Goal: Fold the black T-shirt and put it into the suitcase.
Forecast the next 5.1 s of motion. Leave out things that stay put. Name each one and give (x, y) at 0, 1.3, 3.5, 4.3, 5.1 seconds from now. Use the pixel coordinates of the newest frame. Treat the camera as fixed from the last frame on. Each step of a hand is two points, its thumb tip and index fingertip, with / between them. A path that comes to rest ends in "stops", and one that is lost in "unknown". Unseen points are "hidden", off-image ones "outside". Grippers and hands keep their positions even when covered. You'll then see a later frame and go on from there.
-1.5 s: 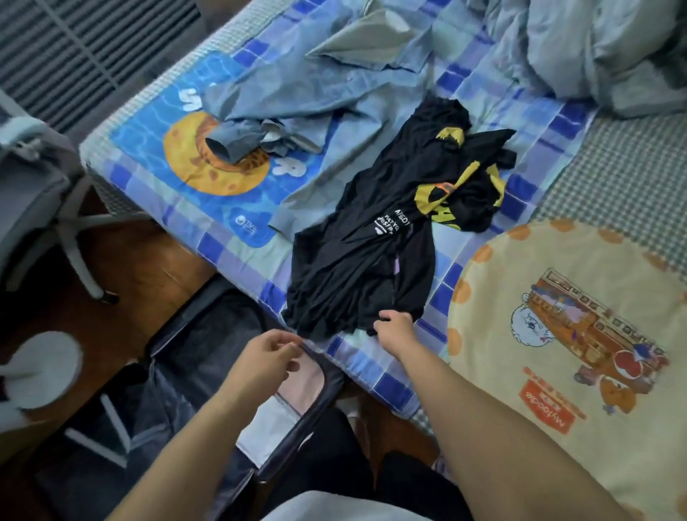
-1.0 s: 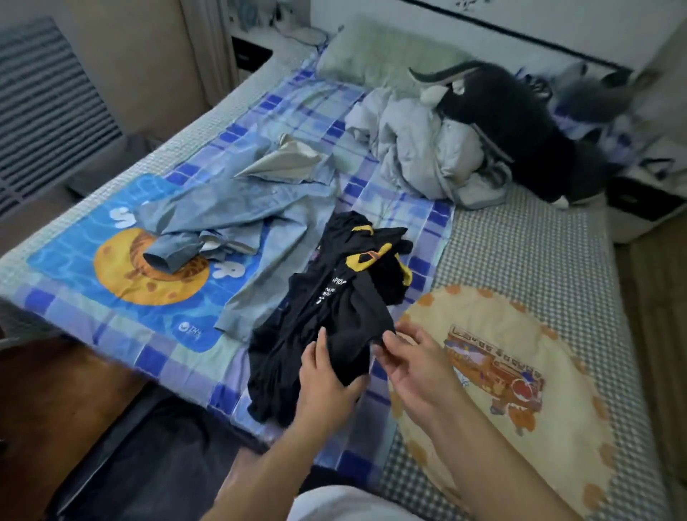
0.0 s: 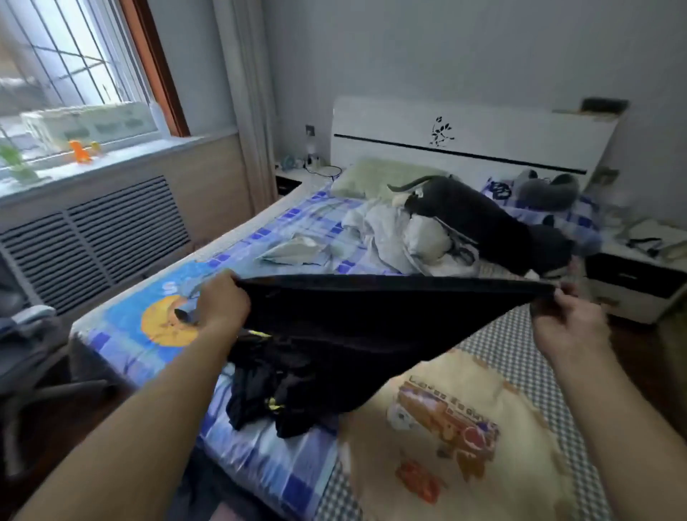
plain black T-shirt: (370, 328) (396, 450) (432, 308) (459, 369) (424, 456)
left hand: (230, 294)/(239, 286) (406, 387)/(425, 386) (339, 156)/(344, 148) (308, 331)/(324, 319) (266, 448)/(283, 439)
right hand: (545, 295)/(559, 280) (427, 426)/(415, 376) outside (650, 506)/(640, 474) outside

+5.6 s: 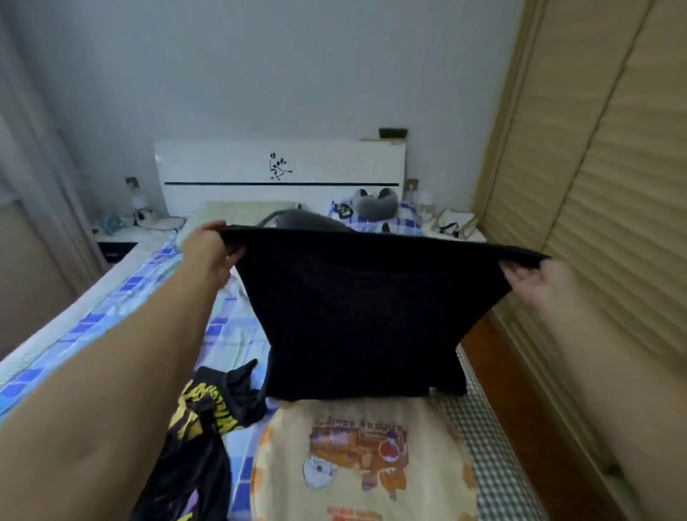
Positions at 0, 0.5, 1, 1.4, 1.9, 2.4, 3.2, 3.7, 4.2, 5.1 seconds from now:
plain black T-shirt: (365, 312) (369, 329) (267, 454) (289, 431) (299, 437) (312, 494) (362, 207) (343, 395) (358, 438) (399, 429)
left hand: (225, 241)/(228, 224) (172, 296)/(180, 286) outside outside outside outside (170, 150)/(181, 147) (212, 457)/(211, 454) outside outside
right hand: (525, 267)/(513, 256) (537, 395)/(517, 359) outside (435, 458)/(437, 445) (466, 466)/(468, 476) outside (587, 157)/(536, 165) (504, 454)/(489, 458) outside (490, 439)/(491, 440)

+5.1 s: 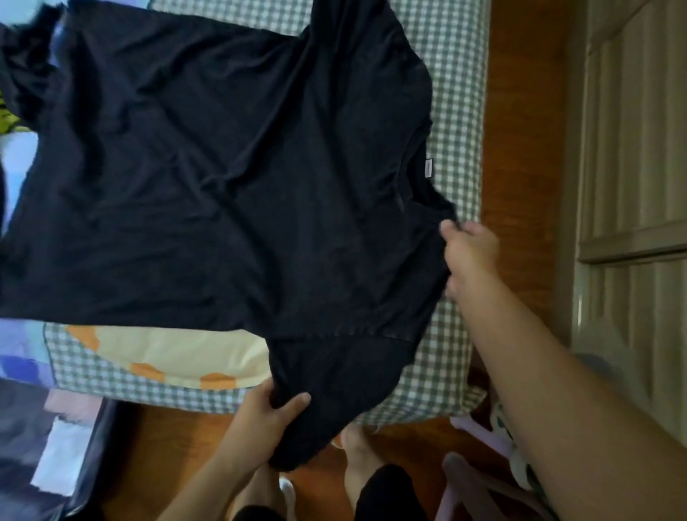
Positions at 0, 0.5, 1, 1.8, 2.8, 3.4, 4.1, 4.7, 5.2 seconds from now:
plain black T-shirt: (236, 183) (241, 184) (224, 215) (231, 201) (204, 146) (206, 150) (234, 154) (242, 146) (243, 139)
left hand: (308, 393)/(307, 383) (159, 327)/(171, 346) (9, 335)/(8, 350) (63, 138)/(37, 107) (25, 2)/(14, 5) (35, 33)/(37, 23) (274, 80)/(275, 46) stops
right hand: (444, 223)/(447, 224) (441, 283)/(449, 289) (423, 365)/(442, 375) (292, 159)/(313, 126) (307, 32)/(312, 35) (311, 57)/(301, 50) (352, 5)/(376, 7) (429, 8)/(433, 19) outside

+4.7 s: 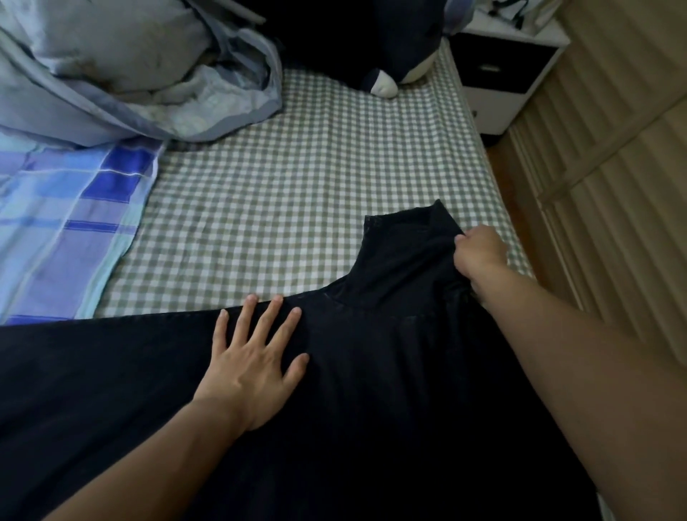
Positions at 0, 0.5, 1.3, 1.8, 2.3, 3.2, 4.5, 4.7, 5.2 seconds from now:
plain black T-shirt: (252, 451) (259, 452) (276, 515) (296, 491) (291, 474) outside outside outside outside
left hand: (304, 351)/(293, 301) (305, 352)/(294, 300) (345, 383)/(322, 391) (312, 293)/(310, 295) (318, 279)/(328, 279) outside/(374, 485) outside outside outside
right hand: (462, 235)/(463, 240) (433, 219)/(432, 215) (460, 319)/(487, 301) (466, 277)/(462, 277) (467, 275)/(462, 277) (437, 495)/(450, 423) outside outside outside

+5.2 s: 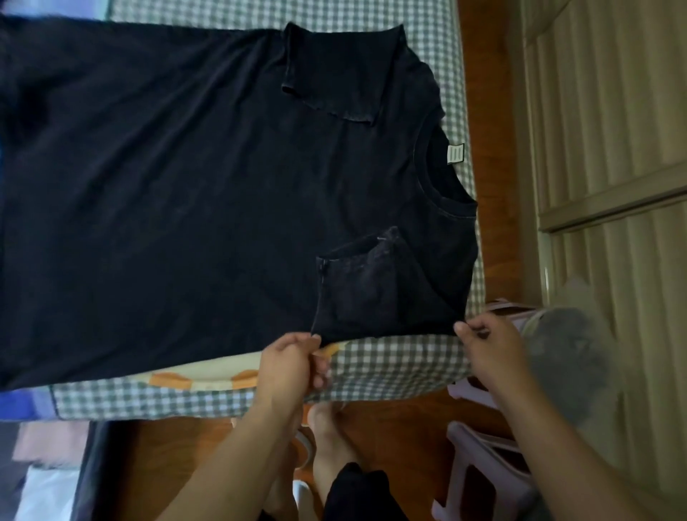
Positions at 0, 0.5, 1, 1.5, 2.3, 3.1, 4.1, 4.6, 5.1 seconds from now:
plain black T-shirt: (231, 193) (241, 193) (240, 190) (243, 192) (241, 192) (243, 192) (205, 249) (238, 194) (262, 228)
left hand: (313, 341)/(319, 348) (329, 261)/(326, 259) (324, 271)/(307, 285) (327, 326)/(324, 335) (304, 255)/(299, 268) (63, 353)/(81, 355) outside (93, 313)/(98, 318) (65, 361)/(62, 378)
right hand: (456, 320)/(463, 337) (388, 248)/(380, 242) (433, 255)/(438, 255) (443, 327)/(450, 326) (397, 214)/(404, 220) (401, 313)/(397, 314) (485, 307)/(482, 301) (411, 270)/(413, 269) (452, 272)/(469, 278)

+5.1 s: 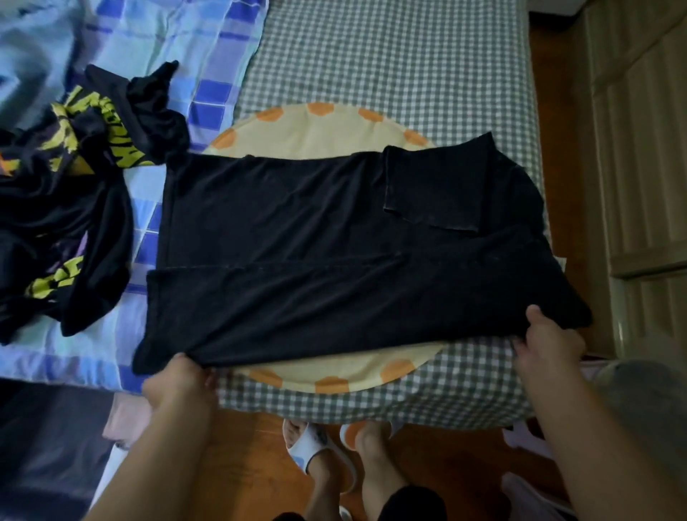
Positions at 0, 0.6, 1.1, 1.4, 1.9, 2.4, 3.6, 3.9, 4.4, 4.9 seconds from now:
left hand: (189, 349)/(180, 363) (162, 291)/(158, 284) (150, 284)/(145, 288) (160, 278)/(147, 269) (156, 351)/(155, 364) (260, 274)/(263, 267) (260, 253)/(247, 238) (183, 320)/(153, 300) (162, 254)/(151, 255) (153, 270)/(140, 276)
right hand: (530, 306)/(545, 314) (408, 276)/(407, 264) (414, 252)/(414, 248) (419, 257)/(417, 251) (396, 267)/(396, 254) (386, 256)/(394, 259) (386, 249)/(381, 232) (355, 323)/(356, 289) (349, 321)/(356, 284) (345, 325)/(354, 284)

